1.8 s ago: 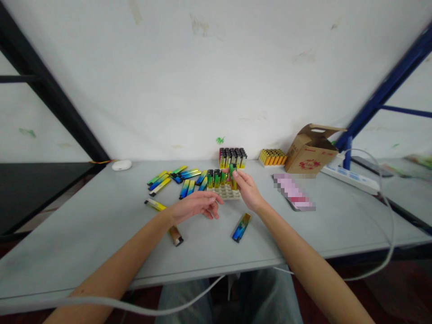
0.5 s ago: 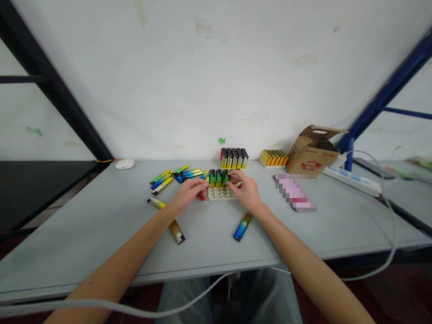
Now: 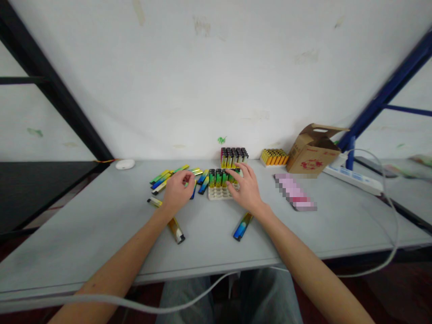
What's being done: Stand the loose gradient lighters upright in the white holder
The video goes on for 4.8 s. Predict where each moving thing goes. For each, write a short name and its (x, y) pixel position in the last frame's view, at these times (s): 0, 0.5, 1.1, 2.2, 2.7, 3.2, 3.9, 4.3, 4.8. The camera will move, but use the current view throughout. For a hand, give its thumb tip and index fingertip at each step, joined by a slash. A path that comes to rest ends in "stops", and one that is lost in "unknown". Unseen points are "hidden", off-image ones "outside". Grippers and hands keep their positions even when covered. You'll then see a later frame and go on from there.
green-yellow gradient lighter: (182, 169) (181, 170) (178, 167) (188, 180) (188, 179) (190, 180) (196, 184) (193, 183) (196, 186)
left hand: (193, 177)/(194, 179) (180, 176)/(182, 171) (175, 167)/(169, 157) (189, 167)/(193, 177) (187, 166)/(189, 186) (188, 168)/(191, 188) (197, 173)/(195, 192) (195, 174)/(192, 190) (198, 176)/(196, 192)
right hand: (229, 182)/(226, 171) (231, 180)/(235, 166) (232, 179)/(235, 167) (236, 174)/(234, 167) (237, 173)/(238, 163) (230, 201)/(234, 176) unknown

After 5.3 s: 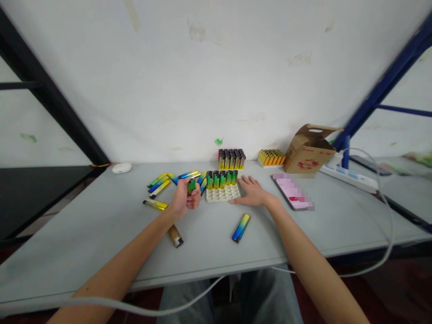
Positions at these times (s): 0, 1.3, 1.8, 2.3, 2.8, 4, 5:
green-yellow gradient lighter: (191, 187) (210, 188) (212, 190) (234, 177) stops
left hand: (192, 177)/(191, 194) (218, 196)/(220, 190) (220, 200)/(221, 201) (203, 177)/(206, 188) (203, 177)/(204, 188) (164, 178)/(163, 171) (157, 181)/(158, 174)
right hand: (229, 203)/(237, 178) (219, 188)/(215, 180) (217, 188)/(216, 181) (238, 174)/(239, 168) (233, 180)/(231, 175) (235, 179)/(233, 171) (235, 179)/(233, 171)

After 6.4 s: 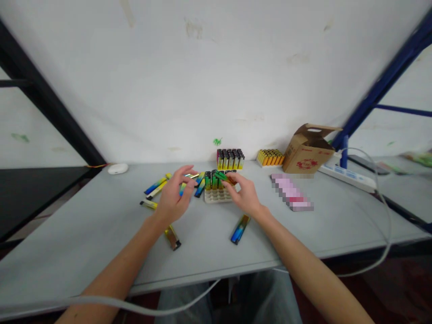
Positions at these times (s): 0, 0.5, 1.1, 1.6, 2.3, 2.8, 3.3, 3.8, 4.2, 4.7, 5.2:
green-yellow gradient lighter: (225, 178) (222, 184) (233, 177) (237, 176) (239, 178) (237, 180) (235, 181) (233, 182) (236, 178) (240, 171) (236, 177)
left hand: (194, 183)/(193, 167) (197, 186)/(203, 183) (196, 185)/(200, 190) (198, 186)/(200, 192) (199, 188)/(202, 193) (201, 190)/(203, 195) (201, 189)/(202, 195) (201, 189)/(202, 196) (201, 190)/(202, 196) (201, 189)/(203, 191) (202, 191)/(202, 191)
right hand: (223, 184)/(222, 178) (221, 190)/(219, 182) (229, 186)/(225, 182) (239, 169)/(230, 175) (243, 163)/(239, 183) (236, 171)/(238, 185) (234, 174)/(235, 186) (231, 173)/(232, 188) (234, 178)/(230, 176) (238, 174)/(234, 175) (234, 177)/(234, 174)

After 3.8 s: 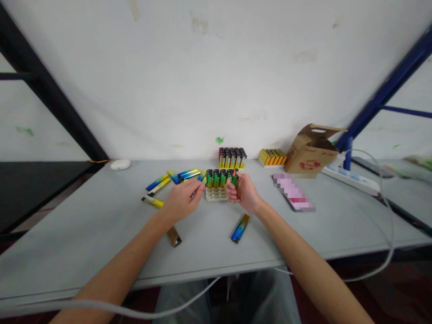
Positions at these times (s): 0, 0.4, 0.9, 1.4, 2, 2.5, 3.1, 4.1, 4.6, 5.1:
green-yellow gradient lighter: (235, 181) (238, 177) (242, 170) (238, 176) stops
left hand: (203, 187)/(204, 194) (203, 187)/(203, 194) (203, 187)/(205, 189) (204, 188)/(203, 189) (202, 189)/(201, 191) (202, 188)/(200, 190) (204, 187)/(201, 188) (188, 174)/(186, 176) (152, 160)/(158, 168) (193, 180)/(191, 175)
right hand: (233, 171)/(234, 187) (237, 176)/(233, 174) (240, 172)/(236, 173) (236, 175)/(236, 172) (235, 180)/(236, 174) (236, 180)/(236, 173) (236, 181)/(235, 174) (233, 186)/(235, 173) (233, 189)/(236, 186) (229, 199)/(232, 181)

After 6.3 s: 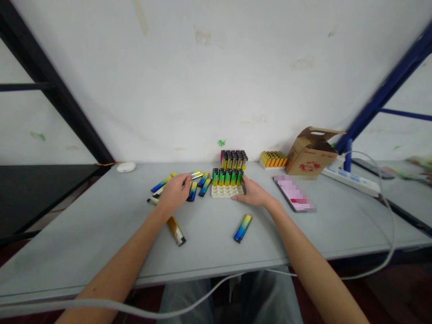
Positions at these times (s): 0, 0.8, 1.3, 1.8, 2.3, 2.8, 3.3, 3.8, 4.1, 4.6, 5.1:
blue-yellow gradient lighter: (192, 191) (192, 191) (193, 191) (195, 189) (205, 188) (214, 196) (236, 181) (234, 181) (238, 181) (242, 180) (242, 181)
left hand: (190, 178)/(194, 179) (195, 188)/(196, 184) (194, 197)/(201, 185) (192, 192)/(201, 181) (205, 183)/(201, 179) (212, 188)/(208, 186) (206, 180)/(209, 185) stops
right hand: (233, 197)/(236, 179) (233, 198)/(236, 179) (233, 198)/(236, 180) (233, 198)/(236, 179) (245, 172)/(242, 164) (217, 202)/(209, 196) (235, 171)/(230, 178) (235, 171)/(229, 184) (238, 169)/(238, 189) (242, 169)/(244, 187) (243, 171)/(245, 187)

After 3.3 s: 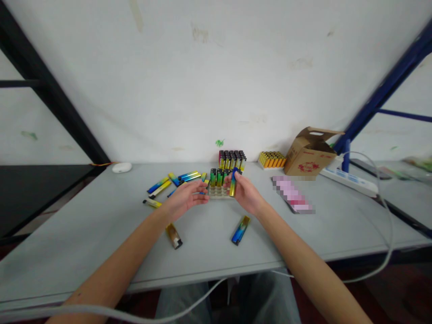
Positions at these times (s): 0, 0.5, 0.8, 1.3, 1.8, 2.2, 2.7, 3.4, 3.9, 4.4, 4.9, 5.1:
blue-yellow gradient lighter: (234, 183) (232, 182) (236, 182) (240, 182) (240, 182) (241, 181) (239, 181) (236, 184) (236, 184) (231, 184) (219, 186) (221, 185)
right hand: (233, 172)/(228, 179) (233, 171)/(227, 185) (237, 170)/(236, 190) (240, 170)/(242, 188) (241, 172)/(243, 188) (240, 170)/(242, 187) (238, 172)/(240, 185) (234, 176)/(237, 189) (234, 175)/(236, 188) (229, 177)/(227, 181) (219, 188)/(220, 178) (219, 188)/(222, 182)

